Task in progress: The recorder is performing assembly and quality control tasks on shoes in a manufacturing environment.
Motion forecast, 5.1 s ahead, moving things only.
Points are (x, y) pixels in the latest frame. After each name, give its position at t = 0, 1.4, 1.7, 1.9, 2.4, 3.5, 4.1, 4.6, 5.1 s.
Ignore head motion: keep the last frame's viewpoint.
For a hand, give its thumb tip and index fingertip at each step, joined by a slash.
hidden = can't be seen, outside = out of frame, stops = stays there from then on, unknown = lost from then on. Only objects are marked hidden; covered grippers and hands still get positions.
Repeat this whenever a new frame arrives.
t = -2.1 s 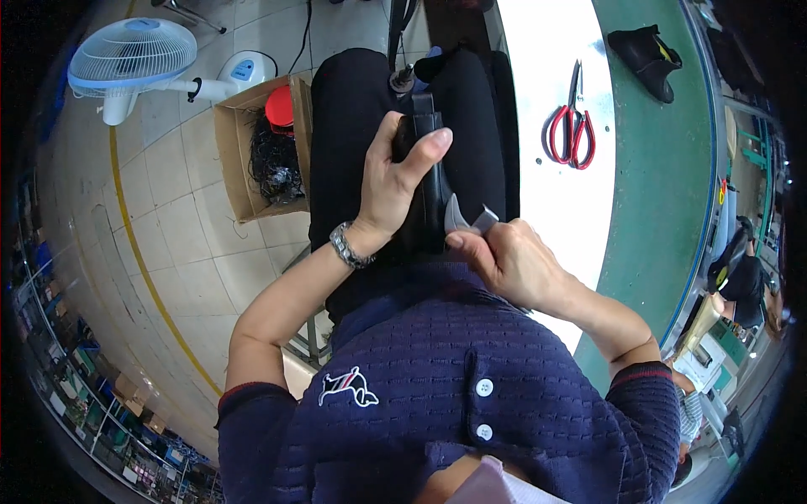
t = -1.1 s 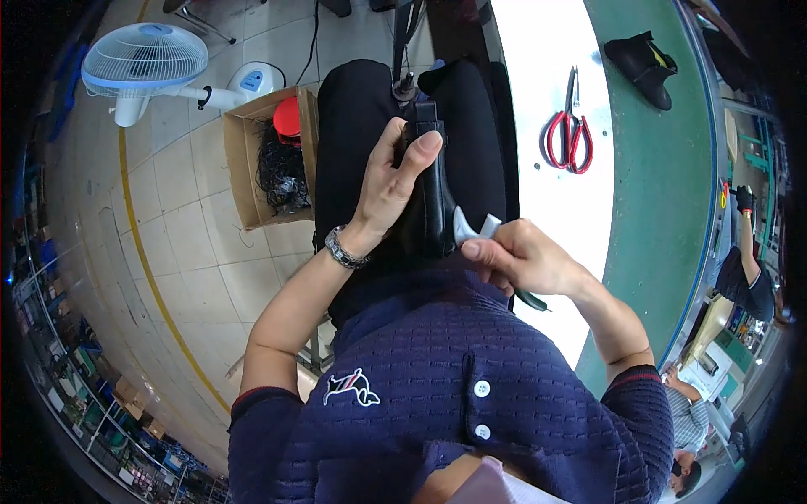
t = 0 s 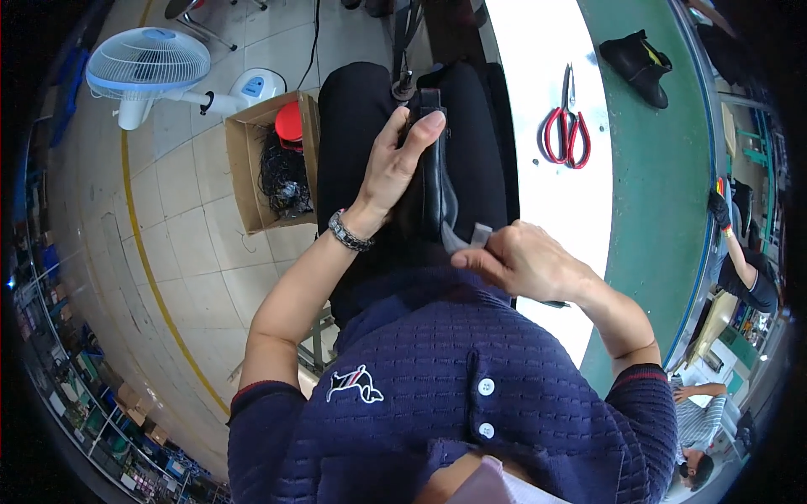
black ankle boot: (429, 183) (466, 220) (504, 157) (521, 149) (530, 150) (508, 208) (499, 218) (495, 194) (408, 155)
green-handled lasting pliers: (494, 261) (579, 222) (579, 222) (579, 222) (579, 222) (579, 222) (579, 222) (557, 209) (541, 201)
left hand: (435, 115)/(426, 135) (459, 130)/(495, 195) (515, 110)/(500, 62) (525, 109)/(523, 59) (558, 107)/(550, 69) (514, 118)/(517, 130) (506, 133)/(501, 148) (432, 183)/(479, 92) (401, 231)/(381, 153)
right hand: (458, 261)/(493, 282) (506, 190)/(463, 198) (556, 154)/(467, 141) (570, 156)/(472, 137) (581, 168)/(478, 142) (531, 159)/(521, 123) (525, 156)/(512, 136) (531, 192)/(498, 198) (532, 211)/(544, 182)

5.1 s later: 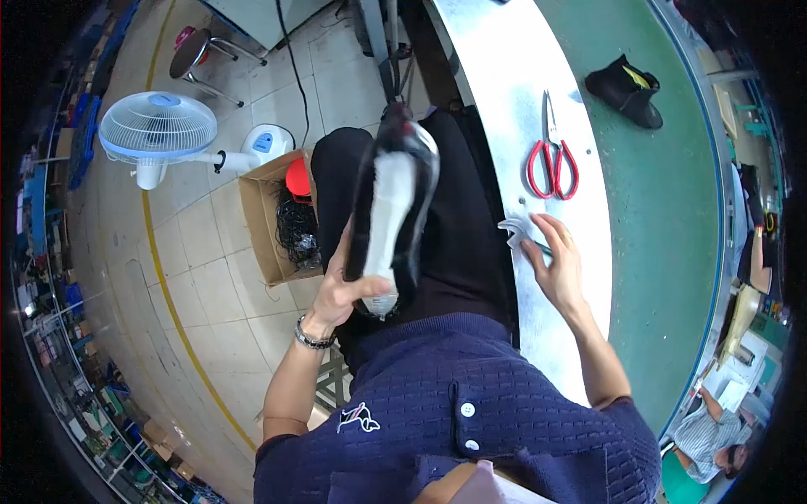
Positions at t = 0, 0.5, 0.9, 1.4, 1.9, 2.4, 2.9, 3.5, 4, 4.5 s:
black ankle boot: (393, 214) (423, 191) (424, 230) (417, 207) (379, 197) (391, 202) (385, 186) (389, 191) (401, 201) (404, 193)
green-handled lasting pliers: (530, 239) (541, 252) (541, 252) (541, 252) (536, 243) (535, 206) (415, 220) (352, 194) (440, 241) (430, 246)
left hand: (390, 286)/(371, 214) (404, 277)/(360, 198) (382, 235)/(383, 167) (399, 293)/(375, 206) (374, 229)/(367, 183) (396, 238)/(383, 197) (418, 277)/(406, 244) (419, 273)/(408, 241) (419, 285)/(421, 242) (423, 282)/(422, 254)
right hand: (524, 250)/(533, 219) (503, 296)/(522, 216) (450, 287)/(453, 239) (478, 287)/(492, 222) (537, 259)/(539, 238) (605, 163)/(564, 191) (400, 184)/(405, 235) (326, 169)/(359, 221) (482, 259)/(407, 229) (436, 266)/(376, 259)

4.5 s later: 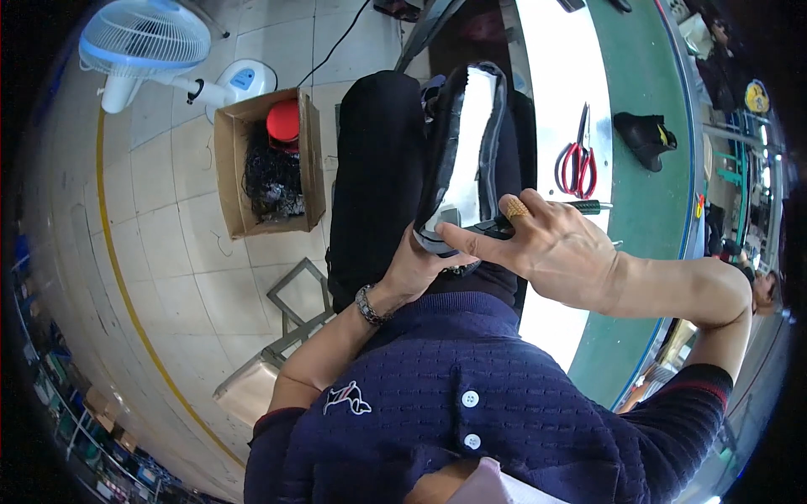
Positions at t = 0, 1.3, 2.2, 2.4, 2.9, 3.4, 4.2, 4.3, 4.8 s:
black ankle boot: (464, 161) (492, 178) (479, 177) (481, 173) (463, 179) (458, 173) (482, 153) (547, 180) (675, 267)
green-handled lasting pliers: (511, 224) (513, 241) (482, 221) (489, 204) (497, 183) (496, 170) (573, 242) stops
left hand: (472, 257)/(468, 228) (430, 201)/(469, 195) (424, 207)/(464, 205) (426, 214)/(456, 209) (424, 221)/(437, 204) (402, 207)/(430, 201) (375, 197)/(398, 212) (389, 190)/(415, 199) (487, 252)/(486, 230)
right hand: (509, 244)/(448, 228) (532, 230)/(471, 228) (484, 229)/(444, 178) (485, 218)/(447, 162) (484, 198)/(455, 129) (484, 189)/(468, 127) (527, 238)/(509, 194) (563, 244)/(499, 178) (645, 246)/(643, 247)

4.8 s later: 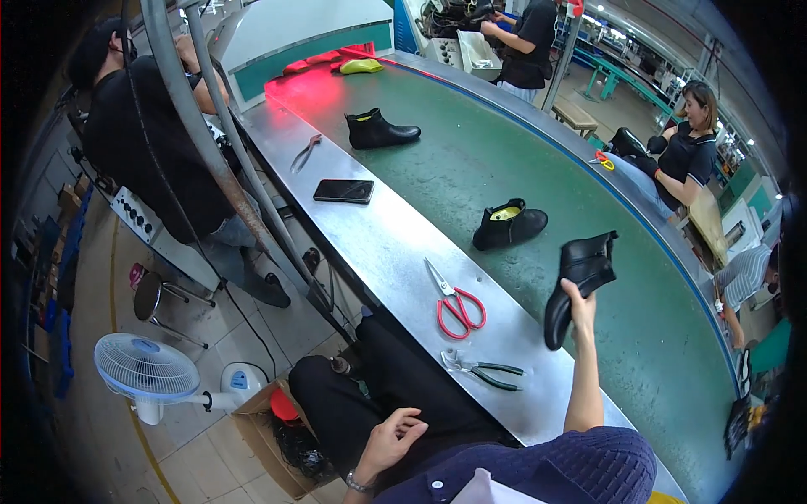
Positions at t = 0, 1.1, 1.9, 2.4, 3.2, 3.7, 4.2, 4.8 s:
black ankle boot: (577, 282) (582, 309) (582, 309) (582, 309) (582, 309) hidden hidden hidden
black ankle boot: (509, 226) (510, 227) (425, 391) (396, 399) (353, 401) (363, 390) (372, 388) (376, 392)
green-handled lasting pliers: (480, 370) (480, 370) (480, 370) (478, 368) (475, 365) (392, 360) (349, 353) (360, 359)
left hand: (426, 427)/(421, 413) (423, 430)/(417, 420) (437, 445)/(379, 366) (420, 451)/(360, 386) (327, 389)/(347, 382) (304, 365)/(306, 347) (320, 347)/(322, 335) (322, 349)/(324, 334)
right hand: (567, 282)/(576, 277) (491, 228)/(498, 226) (405, 326)/(434, 345) (372, 348)/(373, 356) (494, 384)/(482, 354) (408, 379)/(391, 351) (357, 358)/(352, 335) (376, 367)/(358, 341)

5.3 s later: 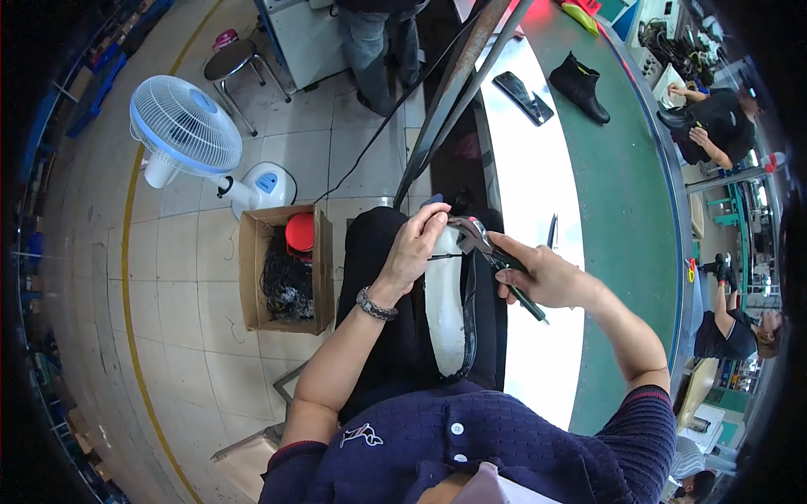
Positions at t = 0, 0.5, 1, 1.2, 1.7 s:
green-handled lasting pliers: (494, 258) (486, 217) (470, 230) (468, 209) (506, 246)
left hand: (442, 217)/(450, 214) (436, 218)/(445, 204) (437, 230)/(441, 206) (447, 235)/(441, 201) (434, 244)/(441, 199)
right hand: (504, 274)/(490, 237) (487, 246)/(481, 187) (479, 250)/(472, 196) (479, 240)/(470, 177) (497, 274)/(516, 227)

